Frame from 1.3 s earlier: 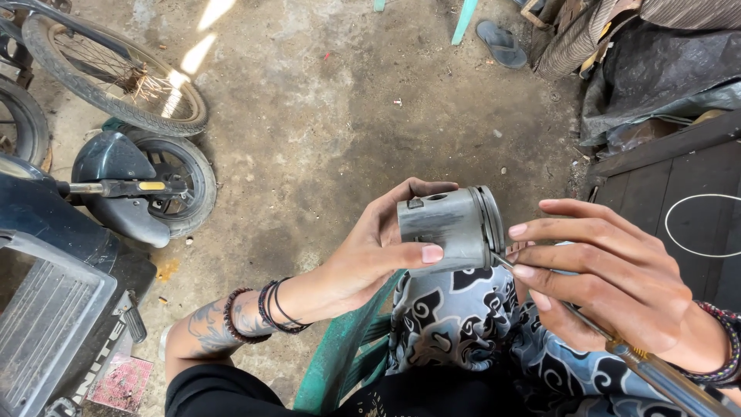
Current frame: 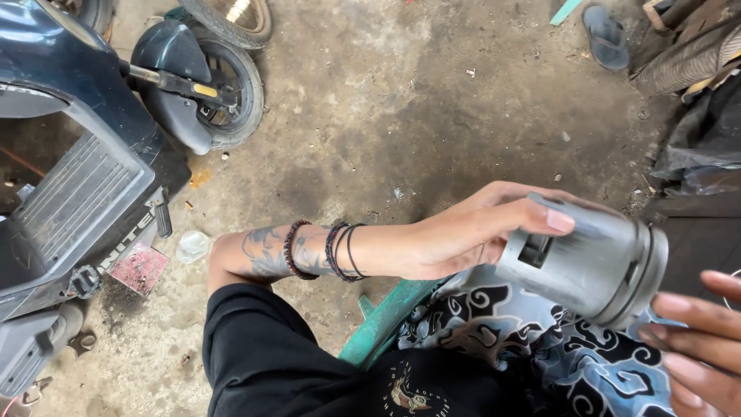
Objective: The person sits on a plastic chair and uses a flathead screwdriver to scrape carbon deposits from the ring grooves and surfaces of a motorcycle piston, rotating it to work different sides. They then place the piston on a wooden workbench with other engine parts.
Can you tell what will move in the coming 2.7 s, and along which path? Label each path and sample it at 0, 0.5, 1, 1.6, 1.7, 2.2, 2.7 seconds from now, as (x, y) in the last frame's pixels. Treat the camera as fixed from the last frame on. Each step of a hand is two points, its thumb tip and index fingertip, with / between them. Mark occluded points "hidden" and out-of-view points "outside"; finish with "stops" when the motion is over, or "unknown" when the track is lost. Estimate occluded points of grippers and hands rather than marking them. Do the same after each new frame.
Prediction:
grey metal piston: (585, 261) (702, 305) outside outside outside outside outside
left hand: (562, 221)/(606, 212) (719, 256)/(711, 274) outside outside outside outside outside
right hand: (703, 352)/(692, 303) outside/(721, 386) outside outside outside outside outside

